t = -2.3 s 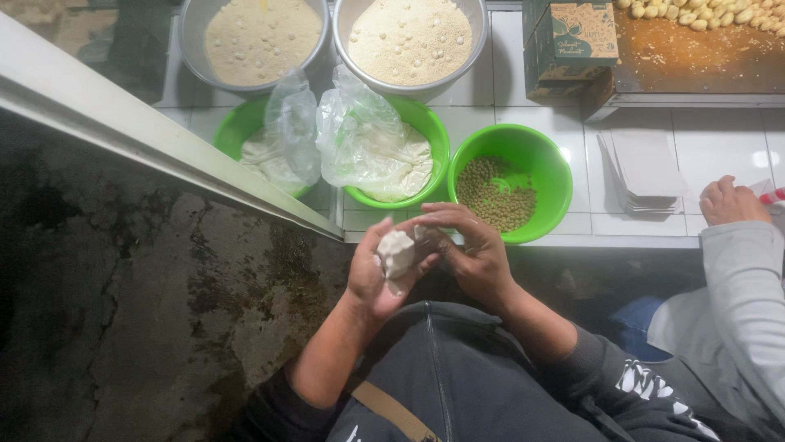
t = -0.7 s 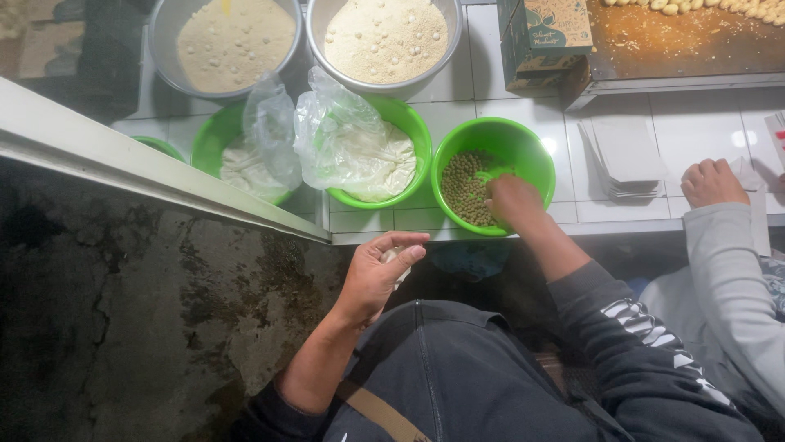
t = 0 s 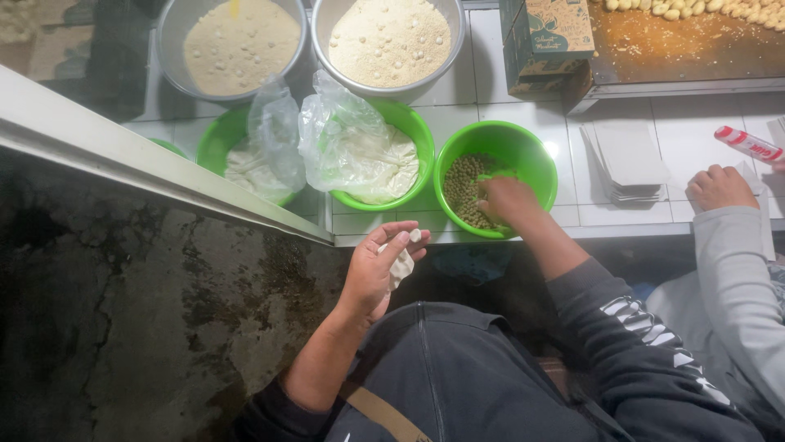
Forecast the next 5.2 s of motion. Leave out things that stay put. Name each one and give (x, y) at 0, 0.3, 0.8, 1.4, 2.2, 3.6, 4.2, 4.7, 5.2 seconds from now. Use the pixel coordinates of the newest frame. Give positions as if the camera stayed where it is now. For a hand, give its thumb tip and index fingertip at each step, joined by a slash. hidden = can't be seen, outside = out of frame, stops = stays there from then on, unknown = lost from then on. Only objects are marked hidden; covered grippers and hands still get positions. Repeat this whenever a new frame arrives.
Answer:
lump of white dough: (400, 263) (398, 264) (405, 264) (412, 272) (411, 277) (403, 276) (408, 243) (381, 246) (401, 255)
green plastic bowl of small brown pellets: (495, 178) (495, 178) (495, 178) (495, 178) (495, 178) (503, 162) stops
left hand: (403, 235)/(414, 226) (401, 235)/(411, 228) (413, 240)/(419, 227) (412, 233)/(424, 226) (415, 245)/(433, 230) (403, 237)/(418, 235) (412, 230)/(429, 220) (367, 218)/(403, 218) (414, 232)/(415, 223)
right hand: (480, 204)/(482, 196) (482, 211)/(485, 204) (420, 245)/(424, 239) (423, 249)/(424, 235) (428, 249)/(421, 231) (530, 195)/(533, 184) (447, 234)/(427, 224) (423, 228)/(410, 217) (423, 244)/(418, 224)

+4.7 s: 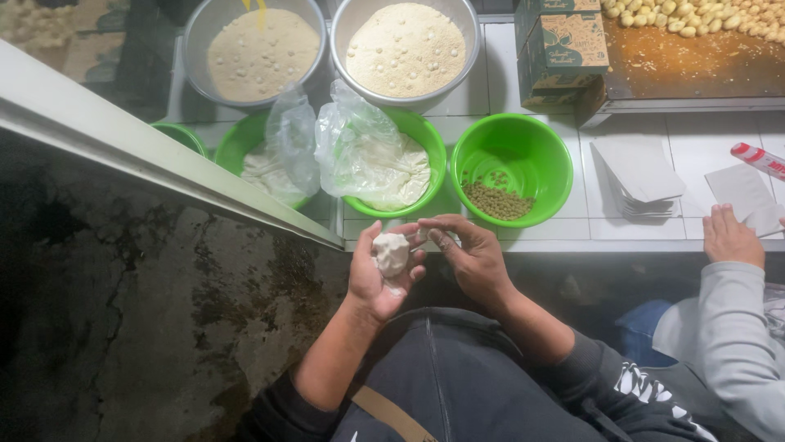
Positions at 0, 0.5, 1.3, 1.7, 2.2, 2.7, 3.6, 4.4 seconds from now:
lump of white dough: (391, 253) (410, 262) (410, 260) (409, 267) (413, 271) (418, 282) (415, 272) (422, 280)
left hand: (378, 224)/(414, 225) (424, 240)/(425, 231) (424, 243)/(431, 228) (430, 253)/(435, 244) (423, 246)/(431, 227) (423, 252)/(432, 242) (406, 236)/(424, 226) (422, 242)/(445, 228)
right hand: (433, 236)/(421, 225) (433, 252)/(429, 232) (491, 176)/(483, 156) (492, 202)/(492, 198) (441, 242)/(439, 228) (434, 261)/(437, 237) (430, 260)/(424, 251) (472, 161)/(463, 139)

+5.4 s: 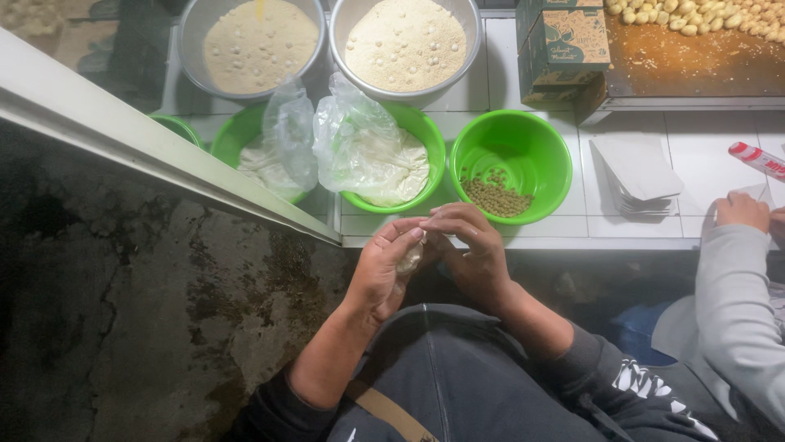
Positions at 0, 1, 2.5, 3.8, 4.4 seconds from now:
lump of white dough: (411, 255) (411, 263) (415, 277) (422, 282) (424, 289)
left hand: (416, 230)/(426, 223) (420, 236)/(430, 224) (424, 242)/(435, 230) (422, 244)/(437, 236) (433, 258)/(443, 234)
right hand: (428, 240)/(427, 225) (508, 173)/(502, 155) (435, 248)/(436, 233) (438, 260)/(439, 242) (443, 271)/(441, 253)

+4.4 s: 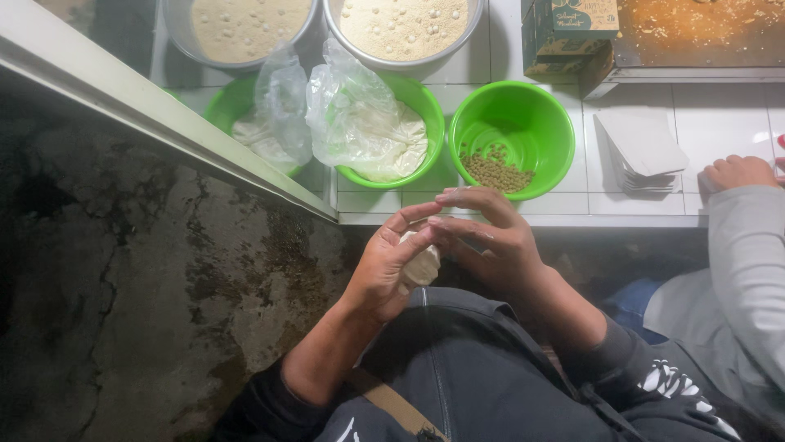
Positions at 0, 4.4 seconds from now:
lump of white dough: (420, 262) (285, 231)
left hand: (429, 230)/(440, 206) (247, 211)/(300, 207)

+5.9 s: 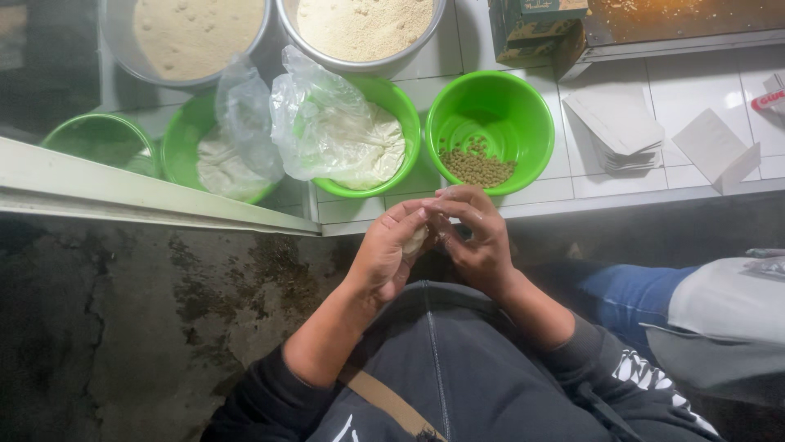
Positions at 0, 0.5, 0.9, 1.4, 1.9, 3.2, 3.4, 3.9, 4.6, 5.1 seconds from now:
lump of white dough: (415, 239) (417, 244) (414, 244) (395, 248) (399, 245) (413, 253) (418, 257) (421, 265) (423, 265) (390, 230)
left hand: (419, 209)/(431, 205) (432, 217)/(437, 219) (432, 220)/(441, 210) (419, 234)/(426, 222) (412, 220)/(417, 198) (417, 216)/(429, 209) (425, 223)/(438, 217) (430, 230)/(451, 217) (423, 231)/(455, 227) (395, 219)/(402, 198)
right hand: (434, 221)/(432, 201) (464, 219)/(459, 203) (484, 196)/(472, 183) (478, 171)/(481, 166) (456, 177)/(453, 167) (440, 230)/(440, 217) (436, 236)/(446, 222) (444, 240)/(445, 226) (455, 235)/(460, 207) (414, 239)/(403, 223)

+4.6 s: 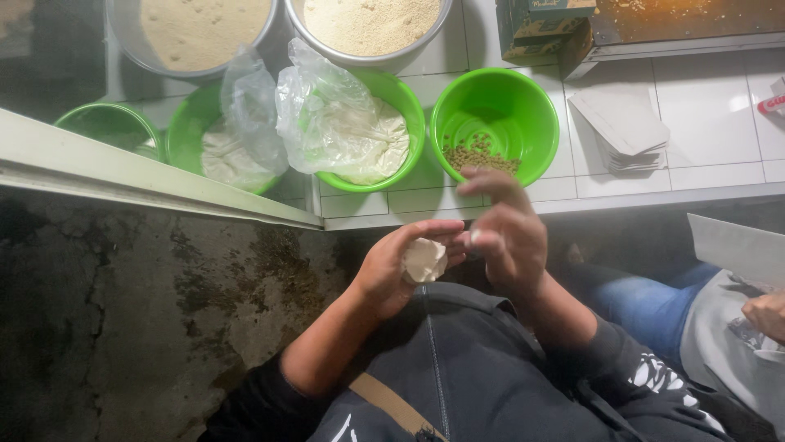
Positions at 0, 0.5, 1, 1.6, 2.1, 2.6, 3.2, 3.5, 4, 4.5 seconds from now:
lump of white dough: (423, 259) (391, 223) (408, 236) (413, 243) (414, 242) (399, 237) (402, 241) (407, 236) (417, 243) (422, 249)
left hand: (424, 225)/(456, 221) (397, 212)/(403, 190) (407, 208)/(423, 204) (426, 210)/(435, 210) (426, 209)/(437, 202) (408, 202)/(417, 190) (417, 211)/(426, 201) (415, 205)/(423, 190) (424, 208)/(432, 198) (425, 212)/(444, 200)
right hand: (456, 228)/(462, 200) (415, 233)/(404, 216) (433, 223)/(427, 202) (459, 210)/(449, 198) (445, 220)/(447, 207) (479, 163)/(478, 158) (486, 170)/(486, 162) (451, 190)/(445, 170) (437, 217)/(441, 202) (437, 224)/(439, 205)

